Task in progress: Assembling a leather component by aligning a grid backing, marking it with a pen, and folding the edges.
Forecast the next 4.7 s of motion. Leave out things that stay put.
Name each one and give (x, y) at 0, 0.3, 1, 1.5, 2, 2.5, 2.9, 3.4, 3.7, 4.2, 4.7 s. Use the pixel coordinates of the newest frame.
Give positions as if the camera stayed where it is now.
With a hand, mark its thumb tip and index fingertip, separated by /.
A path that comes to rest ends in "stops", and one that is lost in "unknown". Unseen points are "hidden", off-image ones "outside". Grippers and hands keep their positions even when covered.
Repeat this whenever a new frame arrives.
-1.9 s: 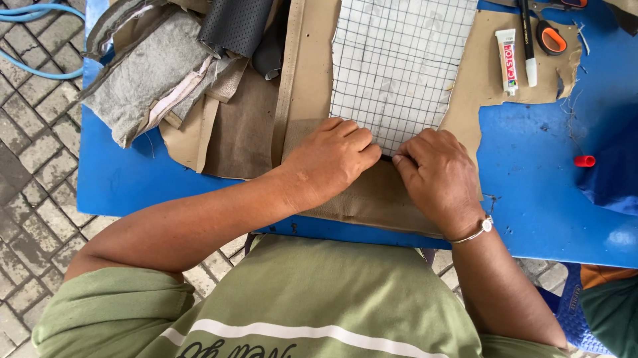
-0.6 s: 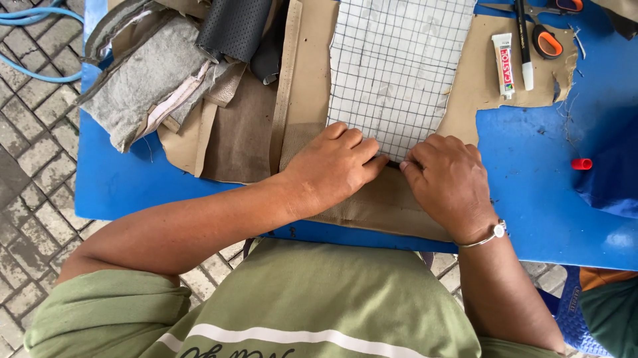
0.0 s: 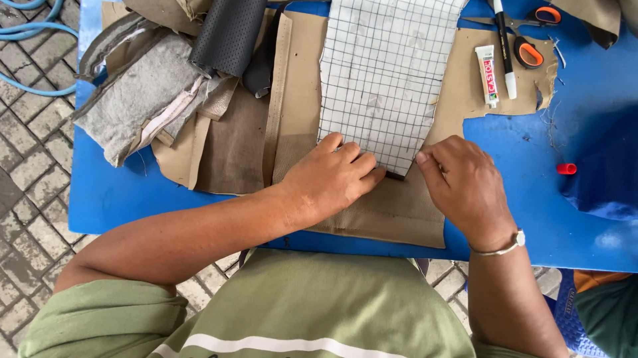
left hand: (361, 177)/(371, 177) (361, 178)/(369, 174) (359, 179)/(365, 176) (359, 177)/(358, 180) (343, 165)/(347, 165) (337, 166)/(332, 157) (333, 159)/(327, 159) (326, 160)/(331, 157) (336, 170)/(338, 169) (346, 167)/(343, 164) (343, 159)/(350, 152)
right hand: (423, 157)/(426, 165) (403, 178)/(411, 177) (399, 175)/(414, 166) (398, 169)/(388, 156) (399, 176)/(374, 168) (402, 179)/(374, 166) (404, 181)/(375, 169) (404, 184)/(375, 171) (383, 180)/(375, 177) (375, 178)/(375, 170) (383, 169)/(371, 167)

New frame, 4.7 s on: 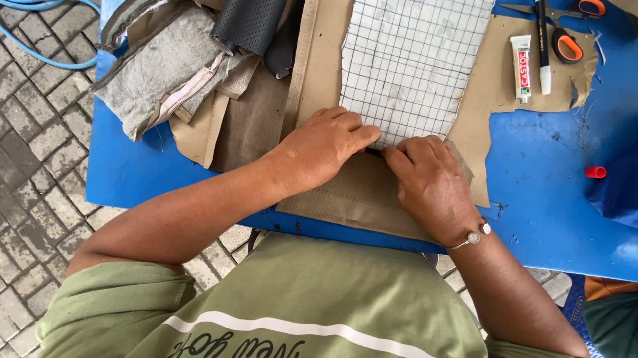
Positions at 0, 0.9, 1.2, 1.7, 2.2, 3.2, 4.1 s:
left hand: (360, 146)/(367, 140) (369, 153)/(367, 152) (370, 152)/(367, 152) (369, 151)/(367, 150) (371, 149)/(367, 148) (365, 147)/(366, 151) (351, 142)/(351, 135)
right hand: (401, 160)/(387, 157) (399, 152)/(391, 149) (403, 157)/(403, 151) (407, 160)/(411, 151) (416, 162)/(420, 147) (411, 181)/(392, 157) (408, 179)/(388, 153)

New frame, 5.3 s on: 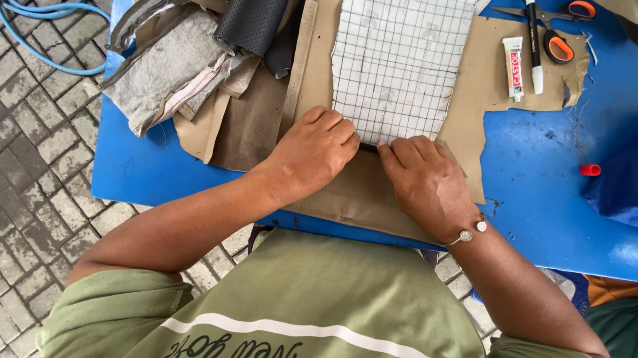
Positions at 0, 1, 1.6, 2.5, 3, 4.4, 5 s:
left hand: (353, 146)/(350, 143) (345, 140)/(352, 140) (354, 152)/(361, 140) (359, 151)/(358, 150) (362, 134)/(362, 141) (379, 174)/(378, 130) (379, 173)/(378, 130)
right hand: (393, 158)/(382, 152) (399, 148)/(386, 147) (398, 158)/(382, 147) (406, 156)/(395, 151) (403, 142)/(399, 144) (387, 170)/(396, 130) (405, 142)/(398, 136)

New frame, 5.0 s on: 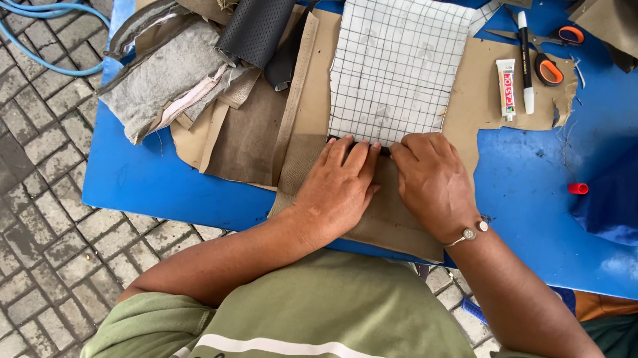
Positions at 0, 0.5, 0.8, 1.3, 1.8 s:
left hand: (375, 188)/(375, 146) (388, 204)/(381, 155) (389, 197)/(381, 148) (378, 185)/(379, 144) (384, 176)/(384, 136)
right hand: (401, 159)/(394, 153) (409, 158)/(395, 152) (411, 152)/(398, 144) (399, 173)/(390, 141) (402, 173)/(396, 139)

